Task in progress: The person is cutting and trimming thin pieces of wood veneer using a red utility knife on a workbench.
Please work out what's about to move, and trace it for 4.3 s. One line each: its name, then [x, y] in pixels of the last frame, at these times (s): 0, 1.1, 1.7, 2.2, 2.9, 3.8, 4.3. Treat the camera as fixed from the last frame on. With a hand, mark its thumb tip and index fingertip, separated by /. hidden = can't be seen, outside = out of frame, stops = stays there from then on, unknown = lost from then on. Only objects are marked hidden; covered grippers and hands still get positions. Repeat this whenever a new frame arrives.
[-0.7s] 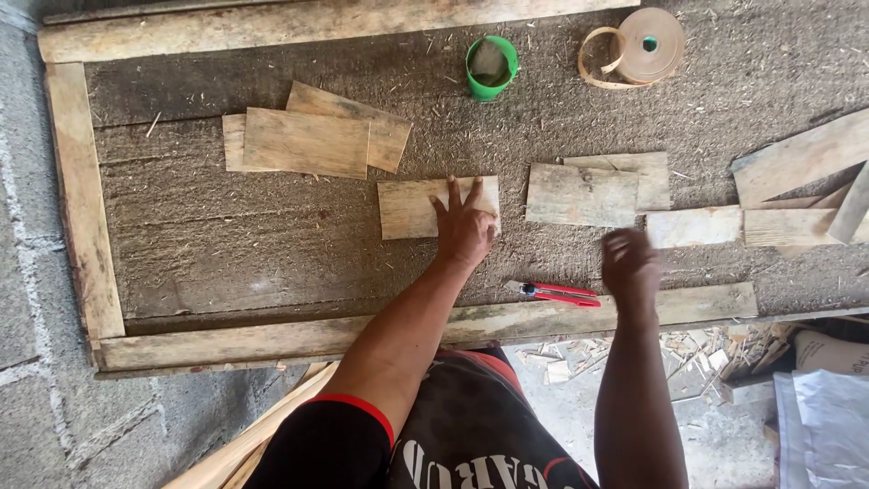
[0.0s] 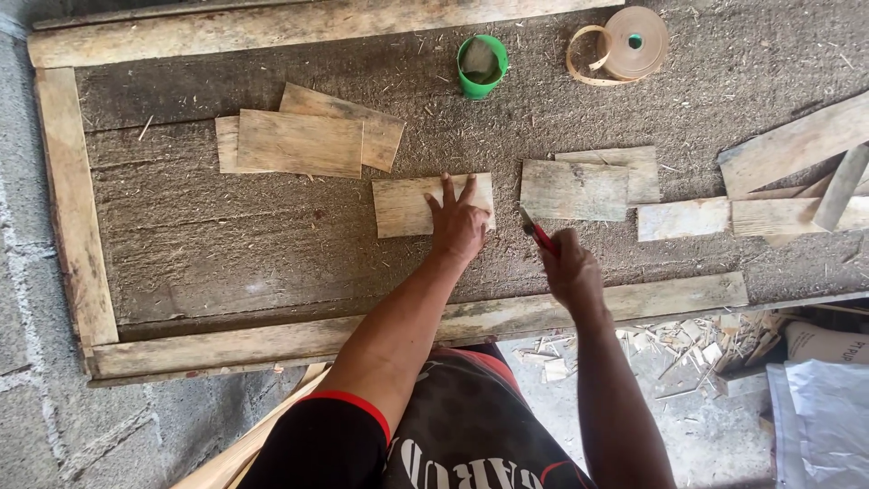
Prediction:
red utility knife: [540, 236] [500, 241] [534, 270] [535, 268] [546, 280] stops
pale rectangular veneer piece: [432, 205] [432, 205] [432, 205] [432, 205] [524, 261] [582, 230] [581, 197]
gray-stained veneer piece: hidden hidden hidden hidden [433, 212] [315, 178] [315, 180]
left hand: [480, 227]/[485, 218] [472, 222]/[482, 225] [456, 216]/[473, 204] [437, 234]/[443, 173] [409, 235]/[387, 186] [281, 160]/[267, 144] [516, 211]/[508, 195]
right hand: [544, 246]/[552, 245] [515, 258]/[504, 231] [546, 275]/[551, 273] [531, 271]/[542, 253] [579, 268]/[581, 256] [640, 245]/[645, 236] [640, 203]/[643, 195]

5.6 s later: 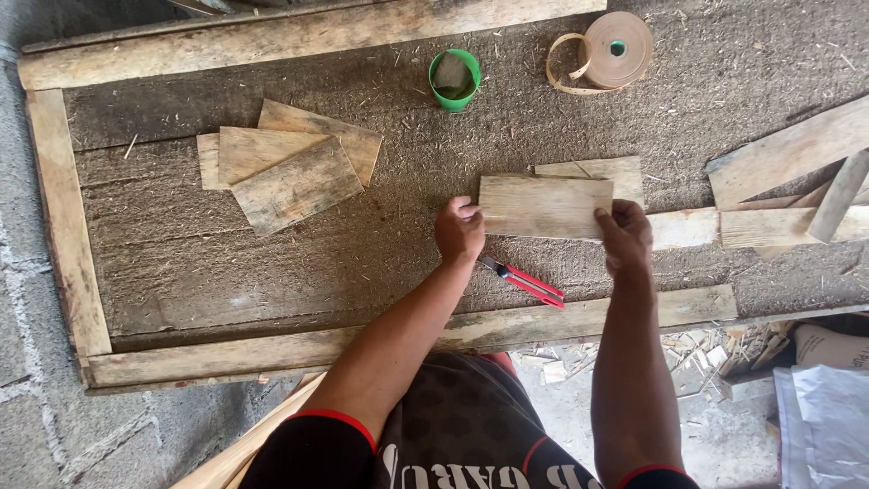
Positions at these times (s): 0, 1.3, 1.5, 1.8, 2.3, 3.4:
pale rectangular veneer piece: [546, 208] [405, 249] [406, 254] [407, 253] [409, 252] [412, 247]
gray-stained veneer piece: [297, 185] [297, 185] [297, 185] [297, 185] [297, 185] [289, 159]
small stack of grayish veneer pieces: [597, 171] [597, 171] [600, 189] [612, 180] [697, 106] [665, 122]
left hand: [479, 214]/[469, 201] [350, 266]/[341, 259] [351, 269]/[342, 261] [355, 271]/[342, 261] [356, 272]/[344, 260] [355, 185]/[289, 168]
right hand: [597, 213]/[606, 207] [573, 235]/[574, 167] [576, 236]/[566, 177] [591, 193]/[578, 179] [685, 136]/[674, 93] [548, 309]/[560, 280]

